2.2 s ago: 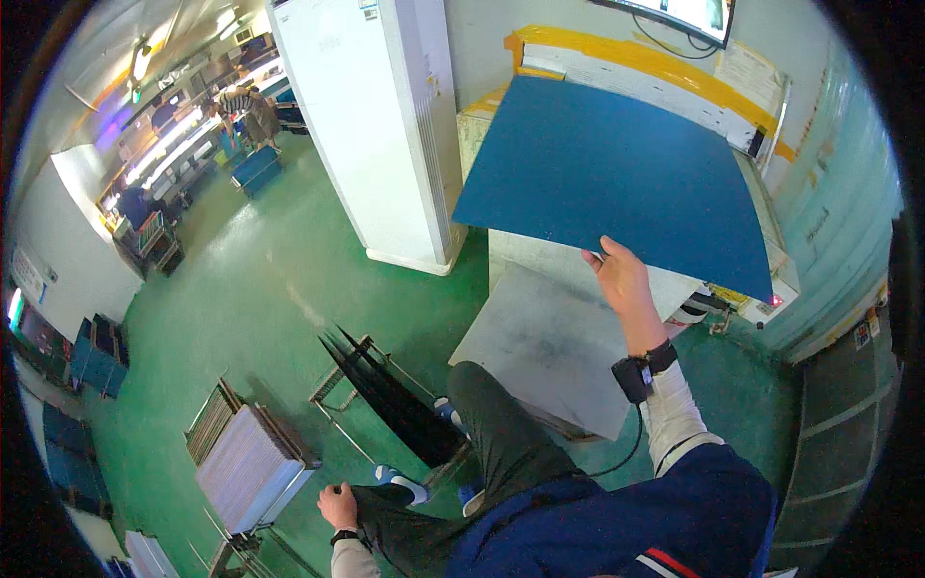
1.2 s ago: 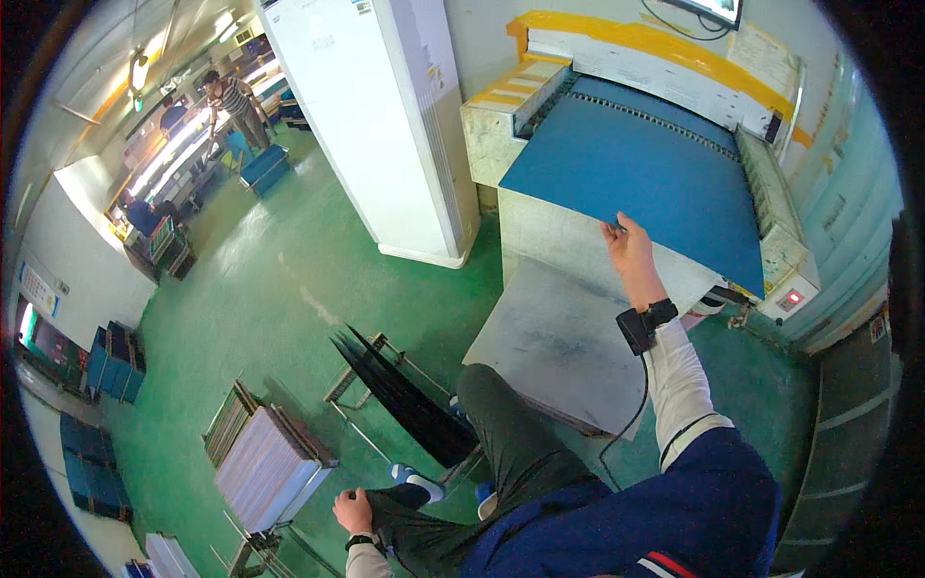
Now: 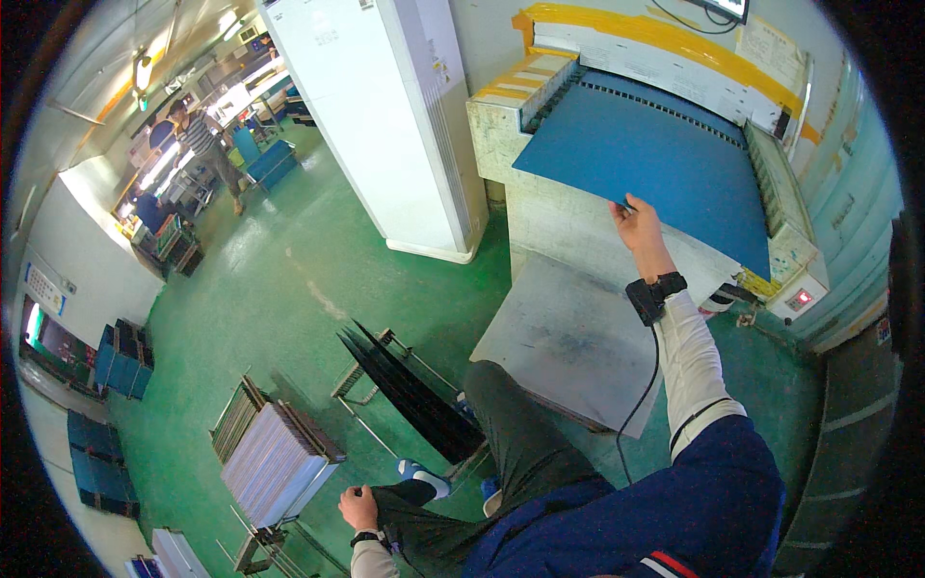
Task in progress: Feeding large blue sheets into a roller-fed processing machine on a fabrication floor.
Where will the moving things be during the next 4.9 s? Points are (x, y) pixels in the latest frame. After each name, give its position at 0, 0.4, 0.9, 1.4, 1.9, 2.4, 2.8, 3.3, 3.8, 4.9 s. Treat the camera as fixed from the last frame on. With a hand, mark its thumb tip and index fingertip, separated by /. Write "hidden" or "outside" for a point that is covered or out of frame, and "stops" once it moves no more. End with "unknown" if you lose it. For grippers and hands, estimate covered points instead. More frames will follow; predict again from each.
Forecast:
large blue sheet: (650, 159) (652, 159) (657, 119) stops
left hand: (364, 488)/(358, 491) (367, 493)/(361, 496) (365, 487)/(358, 489) (369, 490)/(362, 493) (371, 483)/(366, 489) (371, 481)/(366, 485) (371, 481)/(366, 486) (370, 483)/(364, 487) (370, 484)/(364, 488) (377, 470)/(370, 474)
right hand: (627, 194)/(627, 196) (629, 193)/(627, 195) (606, 187)/(592, 191) (460, 368)/(461, 365) (482, 365)/(485, 356) (479, 361)/(483, 355) (475, 363)/(478, 356) (470, 367)/(474, 359) (467, 369)/(472, 361) (474, 373)/(480, 368)

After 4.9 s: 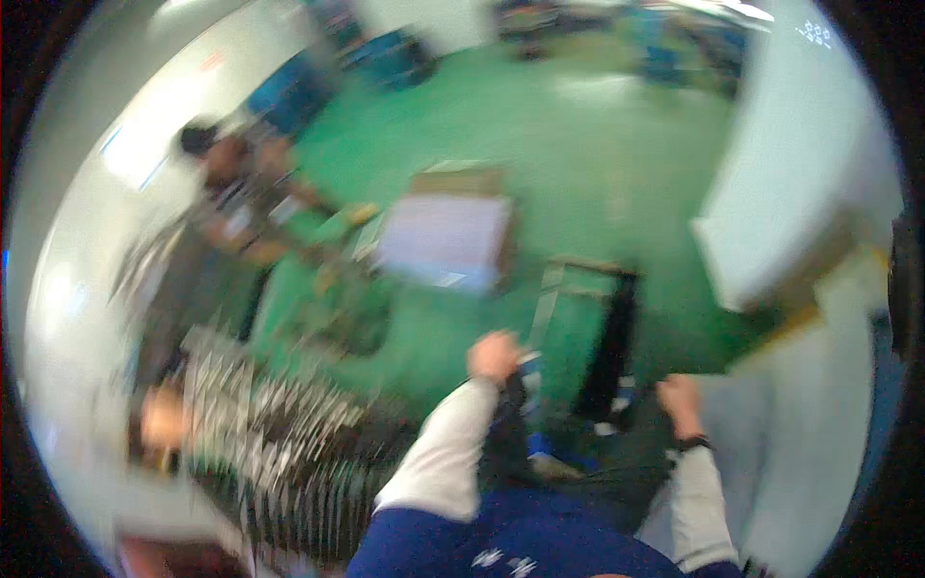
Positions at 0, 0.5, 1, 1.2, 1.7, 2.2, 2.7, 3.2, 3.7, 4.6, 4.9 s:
left hand: (525, 350)/(513, 344) (502, 350)/(489, 346) (501, 346)/(491, 339) (500, 347)/(490, 339) (499, 345)/(488, 340) (499, 344)/(488, 337) (497, 345)/(488, 338) (497, 343)/(488, 337) (499, 344)/(488, 337) (502, 351)/(492, 347) (503, 352)/(493, 346)

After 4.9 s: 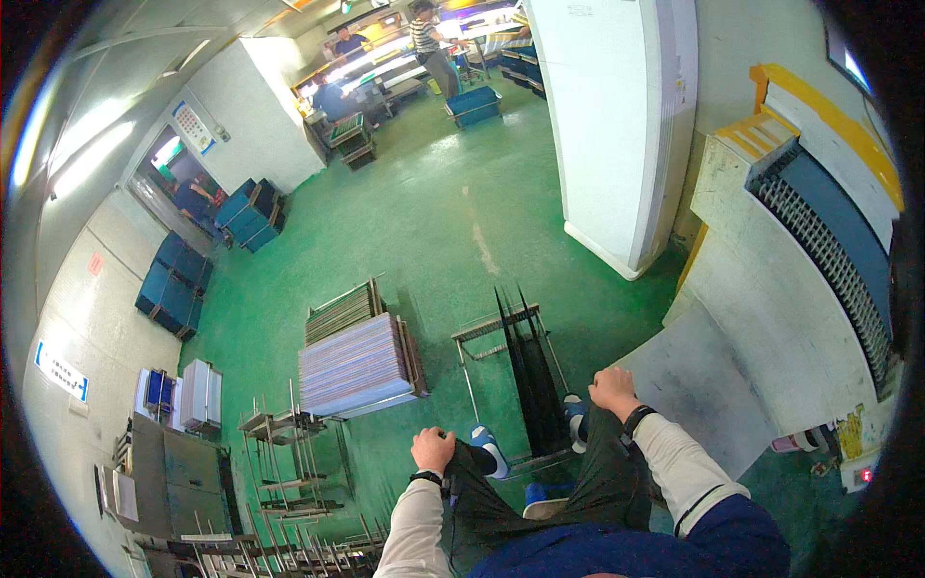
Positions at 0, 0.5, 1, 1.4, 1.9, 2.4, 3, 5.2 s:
right hand: (593, 387)/(599, 387) (593, 388)/(601, 385) (594, 388)/(601, 385) (594, 388)/(602, 385) (594, 386)/(600, 386) (593, 387)/(601, 384) (577, 379)/(583, 378) (544, 350)/(550, 350)

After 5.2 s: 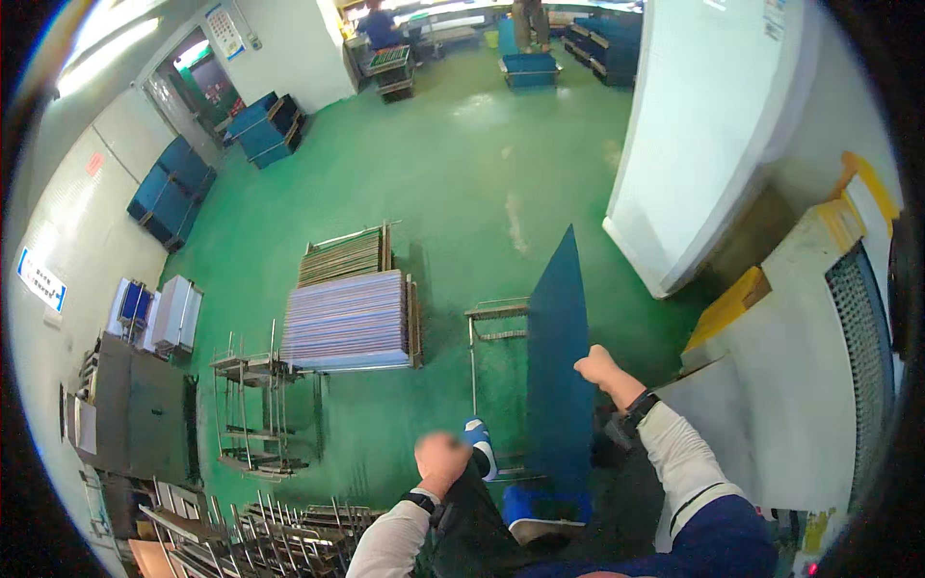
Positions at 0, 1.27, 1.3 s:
large blue sheet: (559, 376) (871, 400) (869, 402)
left hand: (463, 445)/(453, 444) (447, 429)/(437, 425) (448, 429)/(437, 425)
right hand: (579, 365)/(583, 365) (841, 440)/(842, 434) (842, 438)/(842, 433)

